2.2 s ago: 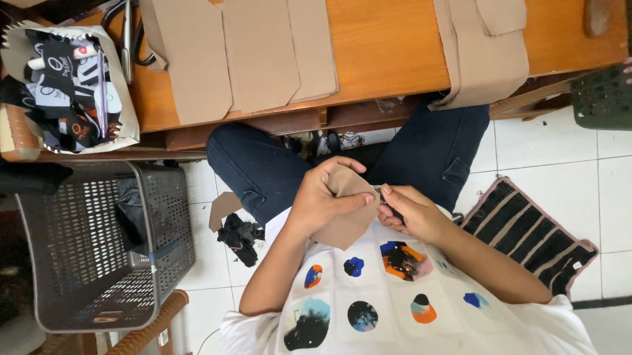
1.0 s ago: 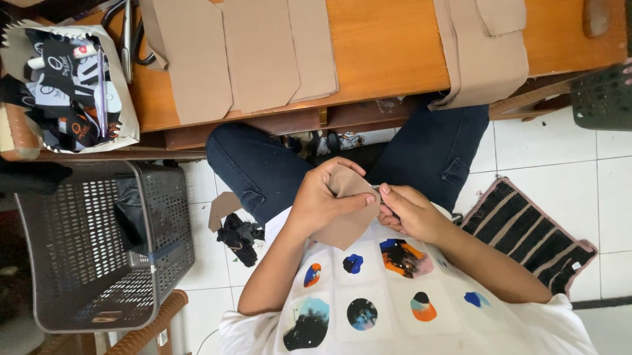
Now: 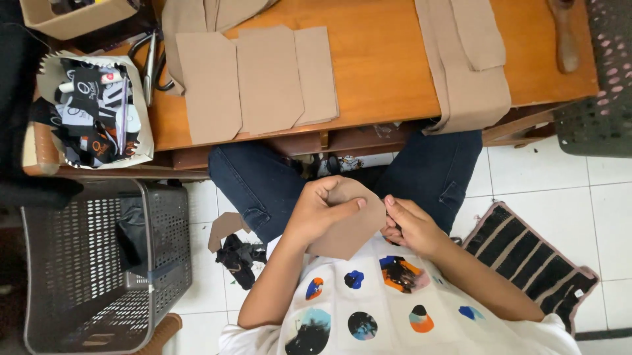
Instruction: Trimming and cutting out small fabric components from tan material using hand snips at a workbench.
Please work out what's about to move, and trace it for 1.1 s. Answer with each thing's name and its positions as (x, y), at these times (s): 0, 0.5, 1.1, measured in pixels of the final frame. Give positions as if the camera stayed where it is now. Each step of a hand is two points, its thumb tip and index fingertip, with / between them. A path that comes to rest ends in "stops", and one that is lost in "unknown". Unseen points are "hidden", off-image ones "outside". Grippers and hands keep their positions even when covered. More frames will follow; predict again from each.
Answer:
small tan fabric piece: (350, 221) (337, 205) (343, 200)
black hand snips: (388, 212) (398, 201) (396, 201)
left hand: (365, 204)/(360, 197) (357, 190)/(355, 177) (366, 178)/(359, 175)
right hand: (387, 196)/(391, 225) (396, 182)/(374, 190) (393, 179)/(368, 187)

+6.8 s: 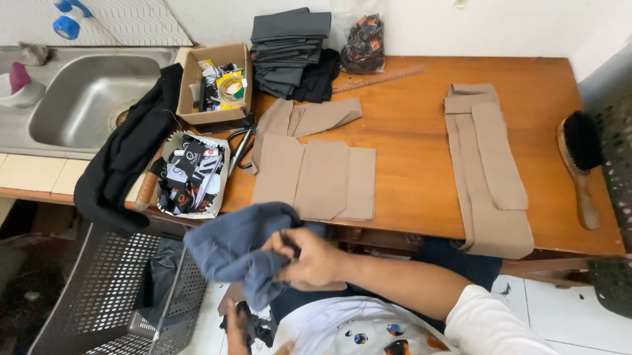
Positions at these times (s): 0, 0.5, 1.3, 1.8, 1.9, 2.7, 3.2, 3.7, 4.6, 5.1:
small tan fabric piece: (314, 284) (397, 281) (433, 297) (436, 302) (431, 300) (403, 309) (381, 294) (384, 313) (360, 316) (356, 317)
black hand snips: (290, 247) (431, 271) (481, 289) (486, 299) (486, 300) (451, 301) (433, 288) (437, 310) (408, 329) (397, 330)
blue-gray cloth: (240, 248) (322, 249) (297, 236) (284, 230) stops
left hand: (293, 343)/(228, 303) (305, 247)/(316, 239) (331, 233)/(333, 224) (364, 250)/(368, 240) (369, 253)/(372, 244) (406, 308)/(400, 317) (376, 283)/(374, 279) (385, 294)/(385, 298) (372, 307)/(365, 290) (369, 308)/(362, 292)
right hand: (271, 277)/(291, 253) (398, 268)/(428, 276) (447, 279)/(472, 293) (449, 284)/(475, 302) (448, 285)/(472, 299) (404, 313)/(443, 307) (404, 280)/(421, 298) (402, 306)/(434, 320) (401, 309)/(385, 320) (393, 312)/(383, 332)

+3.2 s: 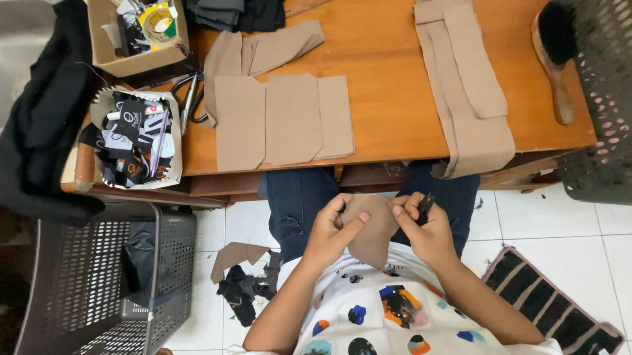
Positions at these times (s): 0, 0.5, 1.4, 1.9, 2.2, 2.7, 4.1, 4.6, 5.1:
small tan fabric piece: (371, 227) (378, 244) (354, 251) stops
black hand snips: (424, 209) (431, 230) (403, 254) (392, 258) (391, 260) (392, 260) (394, 266) stops
left hand: (365, 216)/(362, 214) (376, 225)/(377, 228) (365, 240)/(354, 226) (361, 243)/(352, 228) (362, 244)/(353, 230) (366, 246)/(357, 231) stops
right hand: (393, 208)/(413, 222) (395, 234)/(429, 240) (394, 237)/(379, 252) (386, 242)/(378, 264) (383, 240)/(382, 267) (386, 242)/(387, 267) (384, 244)/(387, 272) stops

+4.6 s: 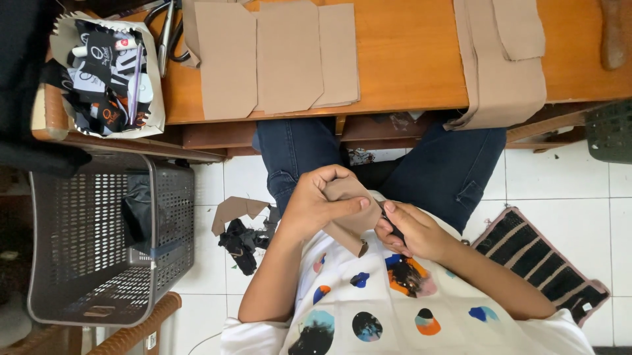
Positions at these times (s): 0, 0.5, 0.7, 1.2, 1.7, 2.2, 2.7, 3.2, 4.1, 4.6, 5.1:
left hand: (367, 204)/(360, 185) (366, 205)/(360, 185) (365, 205)/(359, 183) (367, 206)/(362, 184) (371, 206)/(365, 184) (369, 207)/(365, 183) (372, 207)/(368, 184) (375, 209)/(371, 183) (375, 209)/(373, 185) stops

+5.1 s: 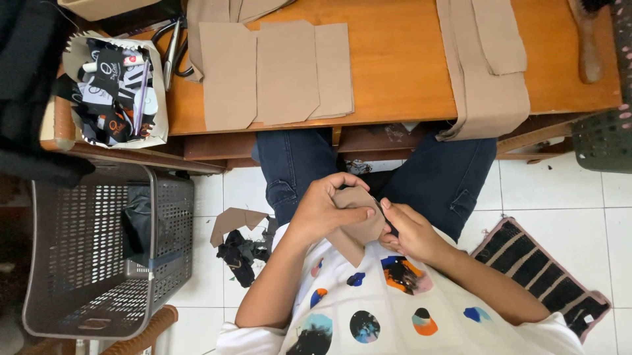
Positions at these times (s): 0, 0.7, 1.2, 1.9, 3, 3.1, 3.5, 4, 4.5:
left hand: (373, 214)/(370, 189) (371, 213)/(370, 189) (371, 213)/(368, 190) (370, 215)/(368, 191) (370, 208)/(372, 203) (369, 208)/(372, 204) (369, 208)/(370, 204) (368, 207)/(368, 206) (366, 209)/(365, 208)

